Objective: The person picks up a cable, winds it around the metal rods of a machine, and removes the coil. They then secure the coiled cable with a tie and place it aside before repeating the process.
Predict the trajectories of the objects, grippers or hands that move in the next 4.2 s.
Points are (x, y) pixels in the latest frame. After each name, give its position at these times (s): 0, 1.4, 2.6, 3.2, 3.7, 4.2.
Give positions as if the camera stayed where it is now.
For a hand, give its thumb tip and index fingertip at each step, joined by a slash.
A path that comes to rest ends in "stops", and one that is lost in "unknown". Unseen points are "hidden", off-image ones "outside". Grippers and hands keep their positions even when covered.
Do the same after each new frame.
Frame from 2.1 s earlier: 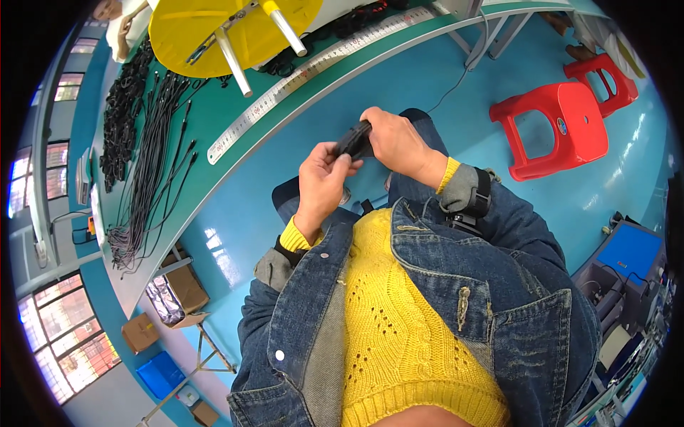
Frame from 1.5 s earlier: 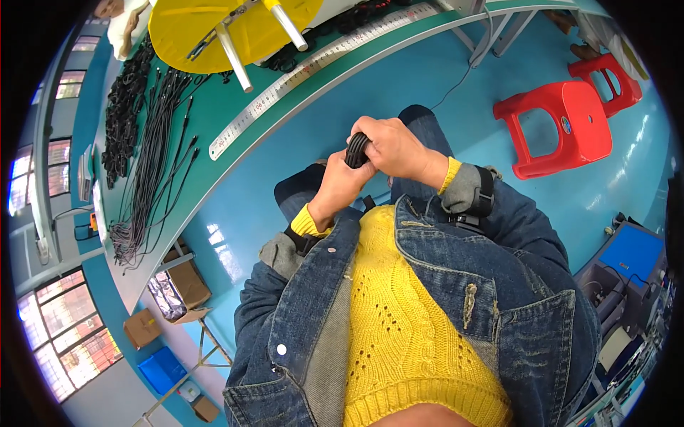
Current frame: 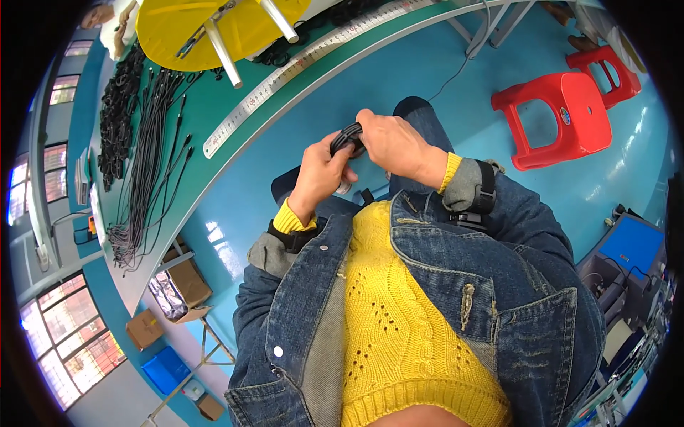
black cable: (346, 140) (323, 148) (341, 151) (339, 166) (180, 148) (101, 149)
left hand: (351, 152)/(357, 151) (288, 128)/(328, 133) (336, 159)/(344, 151) (361, 175)/(354, 165) (351, 172)/(344, 166) (111, 168)/(117, 167)
right hand: (365, 136)/(368, 128) (341, 145)/(330, 132) (326, 145)/(336, 113) (326, 163)/(343, 152) (311, 163)/(320, 152) (348, 171)/(355, 165)

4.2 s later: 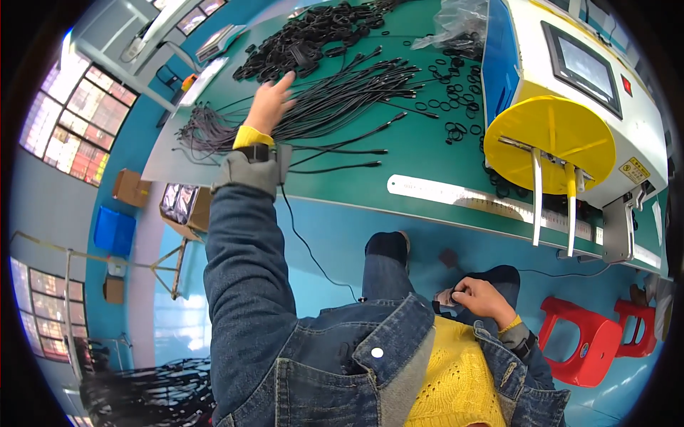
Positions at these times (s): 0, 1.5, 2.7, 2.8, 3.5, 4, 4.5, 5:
black cable: hidden (372, 247) (524, 157) (522, 156) (540, 183) (565, 205) (552, 195) (548, 204)
left hand: (293, 82)/(296, 87) (328, 243)/(334, 238) (508, 164)/(508, 157) (507, 164)/(507, 158) (511, 196)/(519, 180) (545, 210)/(566, 196) (542, 209)/(551, 172) (544, 212)/(543, 189)
right hand: (456, 294)/(460, 292) (515, 300)/(517, 240) (547, 239)/(549, 238) (544, 248)/(545, 248) (518, 284)/(518, 283) (539, 263)/(539, 261) (534, 214)/(578, 180) (533, 215)/(564, 195)

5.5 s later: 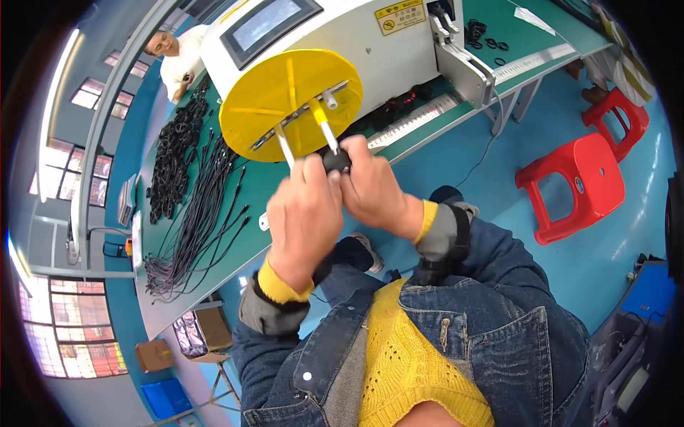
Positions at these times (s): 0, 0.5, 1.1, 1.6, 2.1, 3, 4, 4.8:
black cable: (336, 161) (371, 244) (367, 241) (361, 263) (344, 245) (326, 213) (366, 224) (227, 208)
left hand: (339, 182)/(324, 183) (388, 251)/(387, 238) (385, 250)/(384, 254) (371, 275)/(374, 272) (360, 245)/(360, 240) (340, 204)/(344, 198) (388, 238)/(379, 216) (388, 248)/(378, 244)
right hand: (334, 175)/(348, 154) (372, 241)/(378, 226) (374, 240)/(373, 228) (371, 255)/(359, 245) (332, 144)/(340, 142) (350, 149)/(353, 154) (375, 239)/(355, 215) (352, 245)/(368, 233)

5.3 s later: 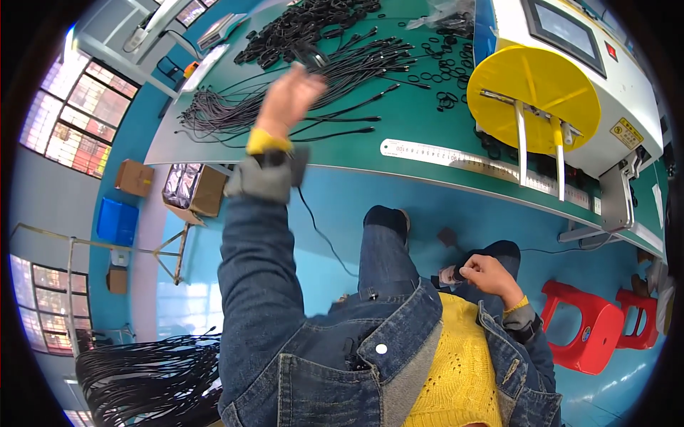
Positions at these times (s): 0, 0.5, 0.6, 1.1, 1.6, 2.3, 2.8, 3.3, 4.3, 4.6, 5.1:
black cable: hidden (309, 92) (296, 89) (302, 152) (447, 215) (523, 111) (506, 112) (534, 139) (537, 142) (541, 156) (540, 158)
left hand: (307, 85)/(314, 87) (309, 94)/(304, 95) (301, 89)/(297, 90) (262, 110)/(266, 103) (426, 194)/(439, 180) (507, 109)/(506, 106) (491, 118)/(491, 109) (503, 148)/(509, 129) (530, 159)/(531, 116) (533, 169)/(534, 130) (532, 172)/(532, 153)
right hand: (462, 271)/(466, 276) (466, 271)/(470, 274) (464, 269)/(469, 272) (475, 250)/(482, 232) (511, 274)/(511, 262) (551, 146)/(557, 142) (545, 183)/(546, 183) (521, 217)/(521, 218) (528, 168)/(563, 128) (527, 167)/(564, 140) (528, 168)/(548, 161)

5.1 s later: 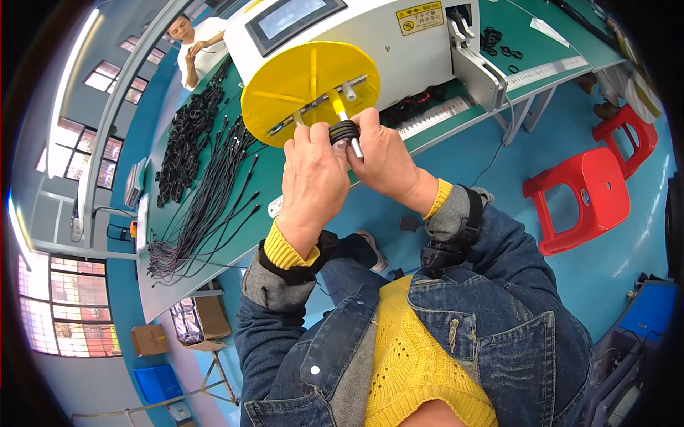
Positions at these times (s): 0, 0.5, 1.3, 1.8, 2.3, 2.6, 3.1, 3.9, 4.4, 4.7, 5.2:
black cable: (343, 132) (381, 226) (382, 246) (364, 243) (343, 158) (337, 159) (342, 156) (333, 189) (357, 218) (373, 221) (363, 232)
small black elastic tie: hidden hidden hidden hidden (369, 153) (379, 137) (372, 143) (359, 183) (380, 205) (380, 241) hidden
left hand: (342, 150)/(329, 138) (381, 236)/(370, 217) (401, 262)/(397, 264) (380, 243)/(377, 250) (358, 153)/(364, 156) (354, 154)/(358, 156) (359, 151)/(359, 153) (349, 186)/(352, 187) (375, 219)/(376, 223) (389, 231)/(384, 225) (383, 244)/(376, 228)
right hand: (345, 147)/(356, 126) (384, 219)/(388, 204) (382, 250)/(378, 236) (384, 128)/(384, 129) (373, 155)/(372, 153) (382, 143)/(382, 142) (373, 135)/(372, 145) (370, 176)/(368, 183) (386, 216)/(378, 216) (374, 227)/(358, 211) (359, 229)/(365, 215)

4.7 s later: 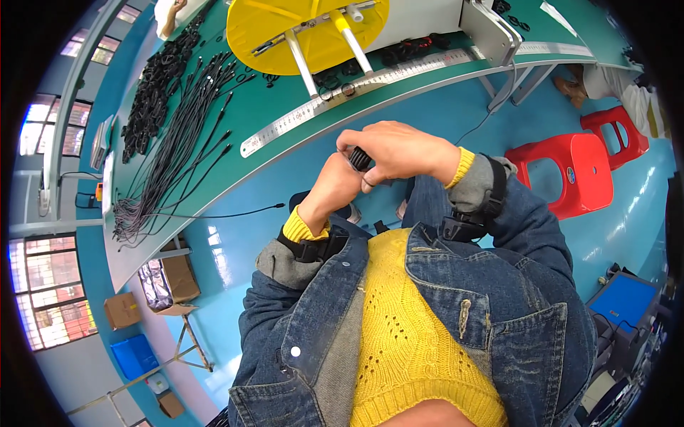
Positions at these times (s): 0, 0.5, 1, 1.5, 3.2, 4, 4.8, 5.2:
black cable: (360, 160) (348, 172) (349, 211) hidden hidden hidden hidden hidden
black cable: (208, 217) (208, 217) (208, 217) (203, 219) (310, 33) (311, 56) (329, 54) (328, 67)
left hand: (377, 173)/(371, 167) (369, 187)/(362, 169) (357, 220)/(350, 226) (226, 210)/(230, 200) (297, 37)/(294, 32) (289, 75)/(280, 59) (338, 74)/(322, 48) (322, 94)/(307, 69)
right hand: (361, 166)/(345, 147) (345, 166)/(352, 152) (361, 200)/(379, 203) (379, 202)/(391, 203) (359, 41)/(369, 43) (395, 134)/(404, 138) (350, 75)/(365, 70) (346, 81)/(368, 80)

